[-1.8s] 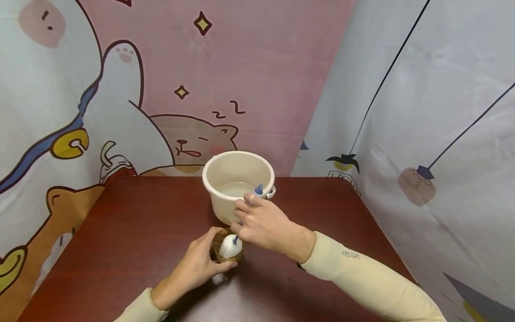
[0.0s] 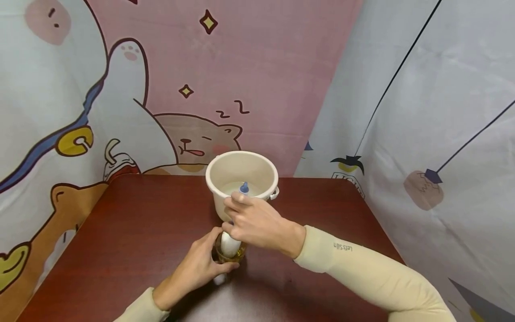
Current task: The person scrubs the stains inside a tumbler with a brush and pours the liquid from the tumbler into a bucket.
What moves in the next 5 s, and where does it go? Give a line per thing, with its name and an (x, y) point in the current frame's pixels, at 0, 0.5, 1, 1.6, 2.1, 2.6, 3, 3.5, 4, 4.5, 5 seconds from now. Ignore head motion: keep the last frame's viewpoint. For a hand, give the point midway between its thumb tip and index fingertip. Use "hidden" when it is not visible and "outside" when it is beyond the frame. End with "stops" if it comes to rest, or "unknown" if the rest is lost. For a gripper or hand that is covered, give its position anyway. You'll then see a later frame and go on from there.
right hand: (239, 221) (240, 220) (243, 219) (247, 224) (246, 225) (243, 226) (241, 226) (240, 222) (242, 219) (247, 221) (252, 224)

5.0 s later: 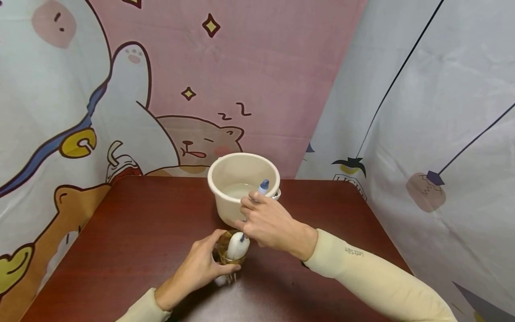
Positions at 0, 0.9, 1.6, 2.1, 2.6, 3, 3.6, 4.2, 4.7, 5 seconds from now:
right hand: (253, 226) (250, 234) (243, 230) (244, 225) (252, 223) (254, 225) (256, 233) (257, 232) (251, 229) (248, 227)

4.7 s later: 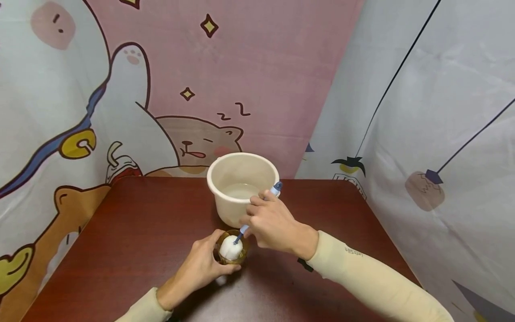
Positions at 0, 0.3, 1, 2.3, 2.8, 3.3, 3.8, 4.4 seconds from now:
sponge brush with blue handle: (242, 233) (240, 232) (238, 229) (243, 234) (241, 235) (237, 233) (240, 228) (250, 225)
right hand: (250, 229) (247, 227) (247, 220) (250, 225) (248, 229) (244, 228) (249, 222) (262, 219)

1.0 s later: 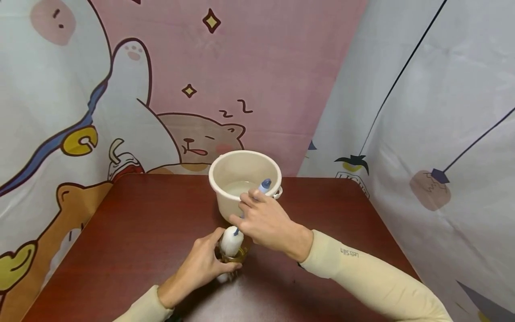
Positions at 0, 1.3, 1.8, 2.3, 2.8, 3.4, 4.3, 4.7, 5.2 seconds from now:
sponge brush with blue handle: (240, 228) (245, 232) (243, 234) (239, 232) (242, 227) (253, 224) (271, 224) (275, 227) (284, 224)
right hand: (249, 219) (252, 224) (250, 227) (246, 227) (251, 221) (264, 218) (281, 225) (284, 227) (293, 225)

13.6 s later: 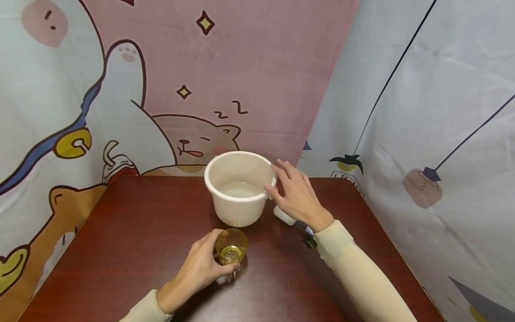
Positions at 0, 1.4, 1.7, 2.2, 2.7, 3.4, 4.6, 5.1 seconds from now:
amber glass tumbler: (231, 248) (231, 248) (231, 248) (231, 247) (231, 247) (229, 242) (213, 205) (211, 183)
left hand: (239, 252) (239, 252) (239, 252) (239, 252) (240, 252) (238, 245) (222, 205) (220, 185)
right hand: (274, 176) (264, 165) stops

